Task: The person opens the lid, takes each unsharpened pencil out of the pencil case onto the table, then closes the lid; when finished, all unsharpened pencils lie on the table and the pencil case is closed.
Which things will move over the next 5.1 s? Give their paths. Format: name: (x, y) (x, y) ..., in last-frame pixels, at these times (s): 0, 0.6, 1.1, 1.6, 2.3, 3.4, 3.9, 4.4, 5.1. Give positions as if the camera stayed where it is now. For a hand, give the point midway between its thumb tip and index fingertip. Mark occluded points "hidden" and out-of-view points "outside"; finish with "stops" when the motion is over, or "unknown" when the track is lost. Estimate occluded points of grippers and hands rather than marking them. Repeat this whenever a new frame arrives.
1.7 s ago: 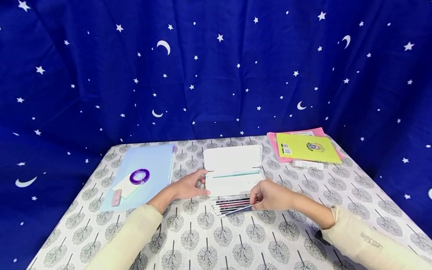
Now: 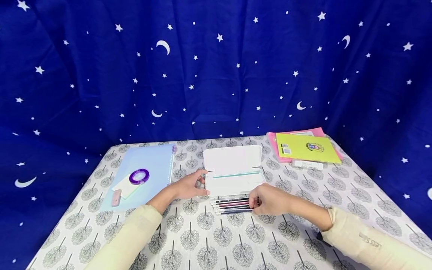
right hand: (260, 213) (260, 214) (260, 213) (259, 211) (257, 204) (253, 185) (251, 179) stops

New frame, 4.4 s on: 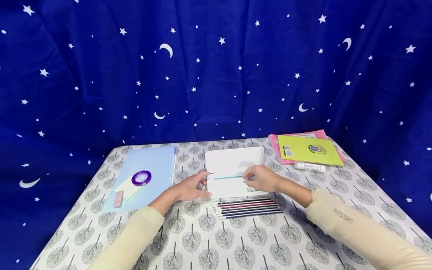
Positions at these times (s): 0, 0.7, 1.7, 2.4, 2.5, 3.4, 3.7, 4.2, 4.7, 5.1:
light teal pencil: (238, 177) (238, 177) (238, 182) (238, 183) (238, 183) (239, 183) (239, 183) (239, 182) (241, 182) (243, 186)

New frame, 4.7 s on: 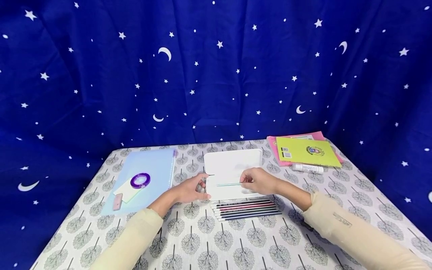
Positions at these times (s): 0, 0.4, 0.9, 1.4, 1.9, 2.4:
light teal pencil: (240, 184) (242, 187) (244, 192) (247, 204) (250, 214) (250, 217)
right hand: (249, 186) (252, 189) (256, 194) (260, 206) (263, 217) (263, 218)

